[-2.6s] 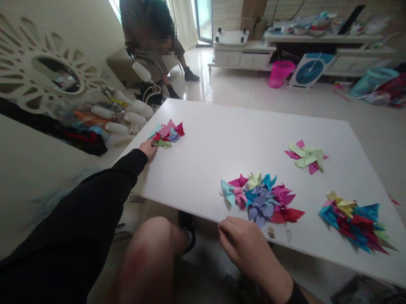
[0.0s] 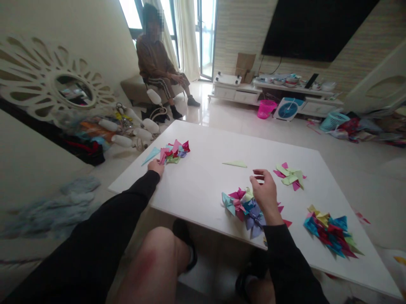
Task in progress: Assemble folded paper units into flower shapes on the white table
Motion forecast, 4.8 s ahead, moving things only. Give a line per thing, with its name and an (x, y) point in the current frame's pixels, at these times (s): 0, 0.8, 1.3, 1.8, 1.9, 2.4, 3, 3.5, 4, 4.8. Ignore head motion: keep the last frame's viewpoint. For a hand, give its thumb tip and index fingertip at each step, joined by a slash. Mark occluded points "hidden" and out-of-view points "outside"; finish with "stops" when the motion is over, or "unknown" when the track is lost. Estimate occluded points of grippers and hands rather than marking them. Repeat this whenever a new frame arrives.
pink folded paper triangle: (162, 155) (167, 137) (266, 172) (257, 170) (256, 170) (255, 168) (258, 172) (259, 172) (258, 173) (254, 175)
left hand: (163, 166)/(161, 162) (174, 150)/(172, 151) (240, 178)/(243, 179) (239, 178)/(243, 174) (239, 176)/(243, 175) (242, 177)/(240, 176) (250, 180)/(246, 180) (250, 179)/(247, 181) (239, 169)/(247, 181) (243, 183)/(245, 173)
right hand: (251, 175)/(252, 171) (251, 178)/(249, 177) (261, 173)/(263, 175) (254, 173)/(256, 176) (253, 172)/(254, 176) (254, 174)/(260, 173) (251, 176)/(254, 175) (250, 176)/(253, 176) (250, 177)/(253, 176) (258, 176)/(261, 181)

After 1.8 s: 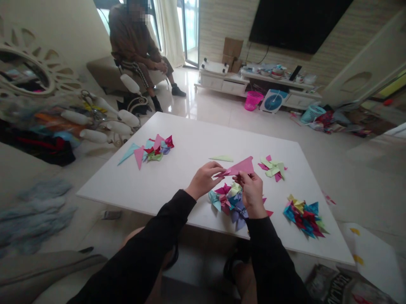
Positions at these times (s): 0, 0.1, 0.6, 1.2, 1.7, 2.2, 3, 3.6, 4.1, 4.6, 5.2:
pink folded paper triangle: (241, 167) (241, 167) (239, 166) (243, 169) (243, 169) (242, 171) (239, 172) (238, 162) (226, 160) (214, 158) (214, 158)
left hand: (223, 176)/(227, 172) (223, 174)/(228, 172) (226, 175)/(224, 174) (234, 178)/(231, 178) (234, 177)/(231, 178) (224, 167)/(231, 179) (228, 181)/(230, 170) (228, 171)/(232, 165) (222, 168)/(227, 160) (217, 163)/(222, 157) (193, 152)/(197, 151)
right hand: (238, 170)/(240, 173) (237, 170)/(239, 173) (238, 172)/(245, 170) (235, 173)/(239, 172) (234, 174)/(238, 173) (235, 174)/(238, 173) (242, 174)/(246, 177) (240, 164)/(247, 165) unknown

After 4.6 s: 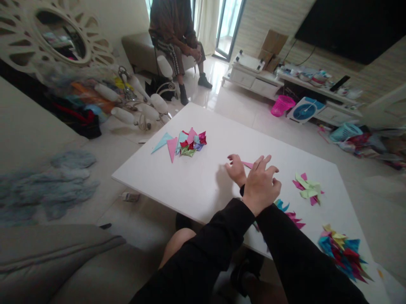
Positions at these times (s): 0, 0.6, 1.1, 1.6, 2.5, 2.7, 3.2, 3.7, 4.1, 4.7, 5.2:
pink folded paper triangle: (172, 148) (173, 148) (179, 149) (223, 167) (274, 175) (291, 188) (303, 192) (300, 191) stops
left hand: (274, 179)/(281, 174) (246, 160)/(250, 160) (251, 161)/(255, 161) (273, 168)/(275, 172) (277, 172)/(263, 175) (294, 186)/(279, 186) (289, 184)/(280, 184) (287, 185)/(277, 184) stops

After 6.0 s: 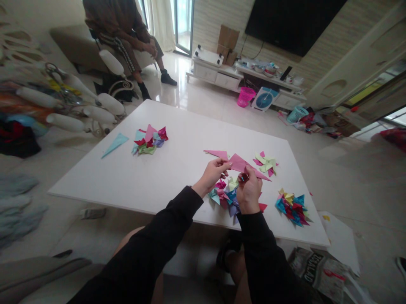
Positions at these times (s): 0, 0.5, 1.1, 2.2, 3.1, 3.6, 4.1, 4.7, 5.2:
pink folded paper triangle: (243, 165) (242, 165) (240, 164) (228, 158) (219, 155) (206, 151) (215, 160) (227, 158) (225, 158)
left hand: (234, 163)/(229, 164) (234, 163)/(229, 164) (231, 162)/(227, 163) (224, 160)/(218, 160) (223, 158)/(217, 158) (210, 147)/(207, 148) (223, 160)/(223, 159) (222, 162)/(220, 161) (219, 154)/(215, 158)
right hand: (248, 164)/(247, 171) (247, 165)/(247, 170) (251, 164)/(250, 170) (254, 168)/(256, 169) (243, 166)/(247, 168) (245, 168)/(246, 167) (237, 167)/(241, 160) (236, 166)/(238, 165) (238, 165)/(240, 163)

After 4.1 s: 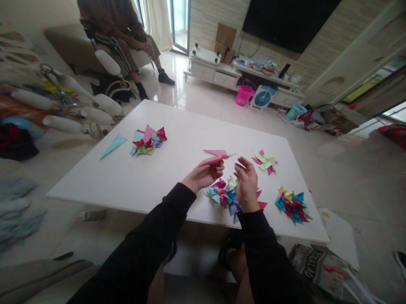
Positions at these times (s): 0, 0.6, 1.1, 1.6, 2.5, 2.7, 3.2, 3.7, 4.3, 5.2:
pink folded paper triangle: (214, 160) (227, 157) (226, 157) (231, 148) hidden hidden (216, 152) stops
light blue folded paper triangle: (115, 144) (115, 144) (115, 144) (115, 144) (115, 144) (115, 144) (114, 144) (116, 149) (106, 154) (221, 140)
left hand: (222, 160)/(222, 159) (221, 162)/(220, 161) (219, 153)/(215, 158) (222, 161)/(223, 161) (218, 153)/(219, 154) (203, 145)/(205, 144) (180, 139)/(184, 136) (181, 140)/(186, 138) (183, 140)/(188, 138) (193, 144)/(192, 141)
right hand: (236, 167)/(241, 159) (236, 165)/(237, 165) (237, 165)/(240, 162) (236, 150)/(239, 149) unknown

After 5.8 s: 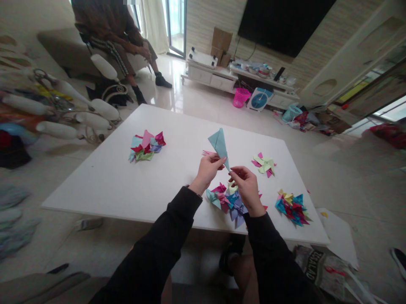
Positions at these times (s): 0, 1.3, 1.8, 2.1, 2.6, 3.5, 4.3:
light blue folded paper triangle: (219, 145) (252, 165) (253, 161) (257, 164) (258, 165) (248, 167) (229, 159)
left hand: (230, 158)/(226, 159) (241, 177)/(239, 178) (240, 179)/(235, 173) (241, 180)/(240, 175) (238, 173)/(234, 171) (224, 168)/(223, 171) (210, 154)/(210, 158)
right hand: (230, 172)/(231, 169) (246, 170)/(250, 170) (250, 170)/(251, 168) (247, 169)/(248, 165) (247, 168)/(250, 170) (264, 166)/(261, 170) (245, 163)/(247, 164)

